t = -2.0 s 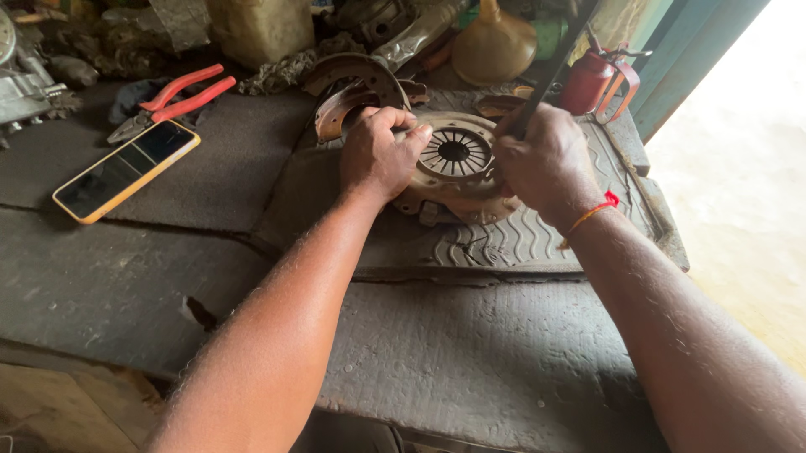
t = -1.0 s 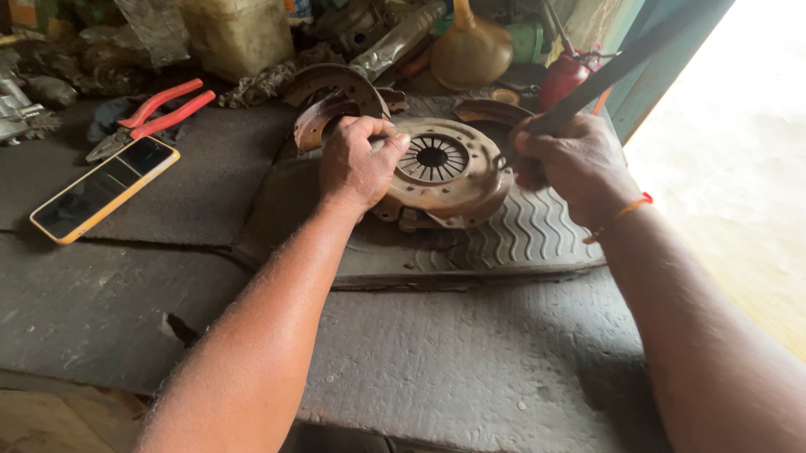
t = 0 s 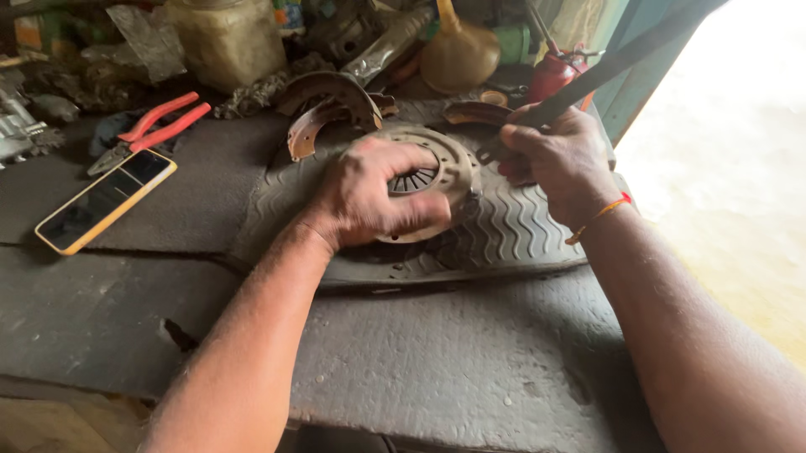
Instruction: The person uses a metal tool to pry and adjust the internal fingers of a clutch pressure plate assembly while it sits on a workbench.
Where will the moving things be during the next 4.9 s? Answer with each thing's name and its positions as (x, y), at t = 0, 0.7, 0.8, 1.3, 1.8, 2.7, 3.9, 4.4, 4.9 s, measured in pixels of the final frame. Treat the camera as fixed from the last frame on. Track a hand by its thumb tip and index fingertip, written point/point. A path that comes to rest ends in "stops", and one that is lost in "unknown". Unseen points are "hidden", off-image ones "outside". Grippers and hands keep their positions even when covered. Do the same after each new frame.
round rusty clutch pressure plate: (408, 180) (404, 177) (409, 174) (408, 173) (406, 171) (408, 160) stops
long flat metal hacksaw blade: (604, 73) (523, 80) (529, 86) (511, 93) (580, 84) (584, 92) (538, 95) (555, 95) (509, 95)
left hand: (441, 209)/(427, 159) (372, 135)/(364, 133) (377, 141)/(365, 138) (383, 139)/(366, 126) (453, 238)/(440, 160) (366, 114)/(361, 117) (372, 121)/(370, 125) (374, 123)/(371, 127) (381, 123)/(375, 127)
right hand: (507, 130)/(512, 121) (466, 160)/(465, 151) (476, 144)/(474, 143) (460, 167)/(456, 154) (507, 137)/(509, 132) (494, 140)/(495, 142) (467, 137)/(473, 143) (475, 129)/(484, 129) (446, 155)/(453, 145)

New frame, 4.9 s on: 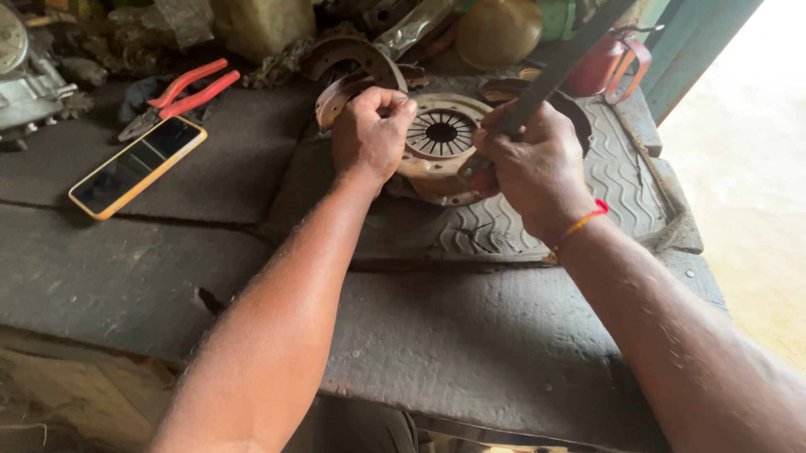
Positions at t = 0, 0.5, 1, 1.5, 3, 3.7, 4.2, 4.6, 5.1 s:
long flat metal hacksaw blade: (557, 73) (617, 74) (565, 76) (554, 69) (640, 68) (629, 66) (640, 73) (613, 64) (609, 58)
left hand: (414, 101)/(407, 105) (425, 122)/(410, 110) (416, 128)/(407, 109) stops
right hand: (483, 136)/(490, 126) (537, 129)/(540, 121) (504, 146)/(508, 138) (503, 147)/(510, 140) (525, 137)/(527, 139) (538, 135)/(527, 135) (541, 136)/(532, 134) (501, 143)/(499, 139) (505, 114)/(503, 111)

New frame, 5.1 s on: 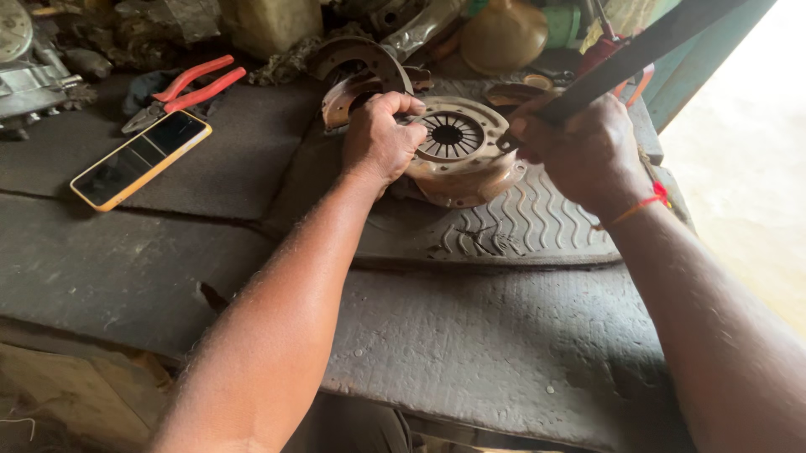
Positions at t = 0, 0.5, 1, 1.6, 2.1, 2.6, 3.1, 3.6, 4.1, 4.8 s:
long flat metal hacksaw blade: (623, 65) (603, 73) (594, 83) (713, 58) (643, 194) (602, 157) (613, 48) (622, 59) (602, 63) (615, 78)
right hand: (517, 118)/(515, 115) (501, 150)/(498, 142) (507, 148)/(506, 138) (628, 66)/(614, 78) (616, 66)/(610, 31) (644, 101)/(642, 22) (568, 88)/(554, 94) (525, 107)/(523, 136) (514, 126)/(517, 137) (513, 130)/(513, 138)

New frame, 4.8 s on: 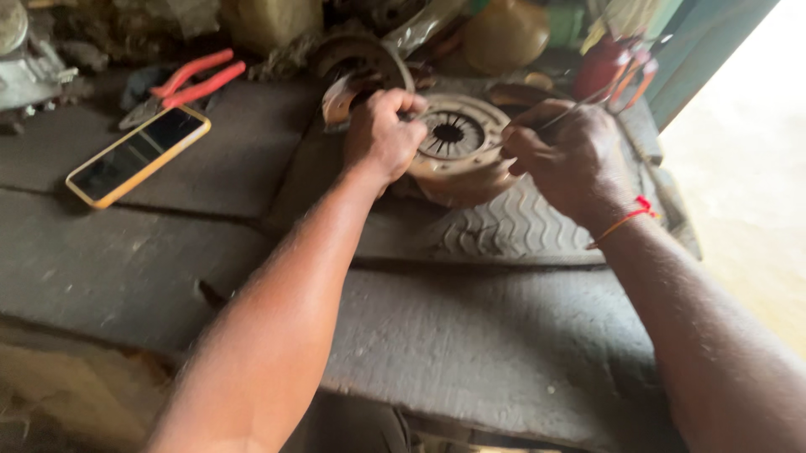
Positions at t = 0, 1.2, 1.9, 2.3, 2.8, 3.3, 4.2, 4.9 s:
long flat metal hacksaw blade: (620, 78) (632, 80) (629, 77) (591, 78) (619, 87) (626, 75) (627, 76) (629, 98)
right hand: (517, 129)/(516, 137) (517, 125)/(511, 133) (518, 118)/(509, 127) (490, 144)/(491, 154) (477, 148)/(482, 158) (500, 141)/(497, 151) (514, 131)/(508, 140) (523, 149)/(512, 153)

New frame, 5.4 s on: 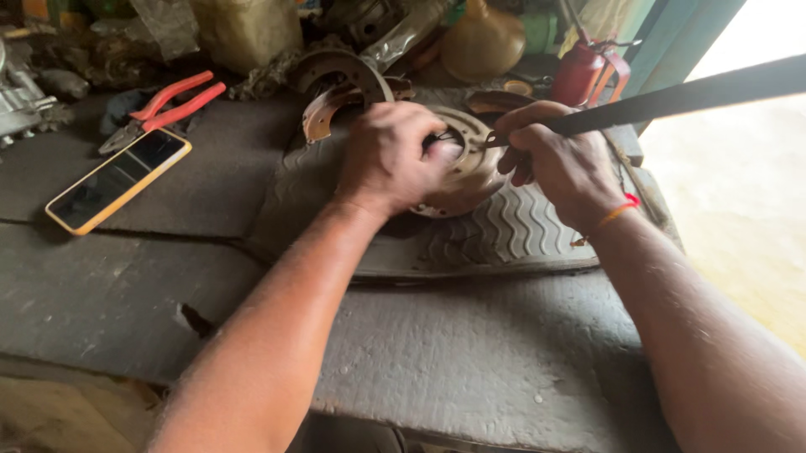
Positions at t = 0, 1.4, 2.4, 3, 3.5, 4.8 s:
round rusty clutch pressure plate: (436, 157) (425, 155) (420, 155) (422, 155) (421, 154) (441, 149)
long flat metal hacksaw blade: (655, 104) (645, 103) (639, 106) (612, 109) (607, 113) (623, 102)
left hand: (444, 145)/(432, 127) (399, 100)/(386, 106) (400, 101)/(392, 118) (402, 101)/(392, 118) (401, 104)/(392, 120) (395, 91)/(411, 93)
right hand: (522, 133)/(501, 128) (502, 156)/(498, 152) (506, 136)/(502, 135) (503, 153)/(499, 145) (498, 150)/(492, 141) (535, 134)/(525, 132)

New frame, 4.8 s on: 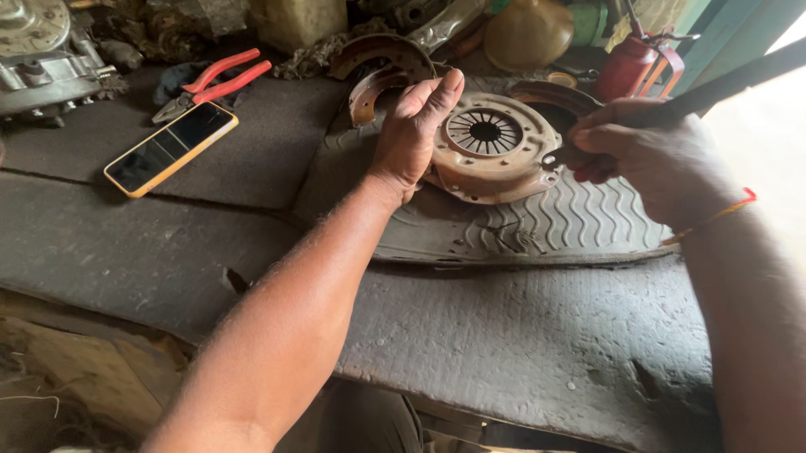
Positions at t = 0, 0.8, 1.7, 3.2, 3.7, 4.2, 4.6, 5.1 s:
long flat metal hacksaw blade: (686, 103) (675, 103) (682, 106) (714, 114) (706, 120) (730, 98) (733, 94) (740, 97)
left hand: (449, 81)/(459, 85) (447, 80)/(456, 91) (451, 79)/(459, 90) (467, 90)/(468, 110) (463, 93)/(467, 108) (488, 223)/(499, 132) (504, 225)/(484, 137) (532, 224)/(488, 137)
right hand: (586, 132)/(575, 130) (560, 140)/(552, 136) (542, 163)/(536, 152) (584, 166)/(581, 161) (598, 148)/(602, 143) (578, 158)/(579, 156) (587, 148)/(590, 144) (601, 120)/(595, 119)

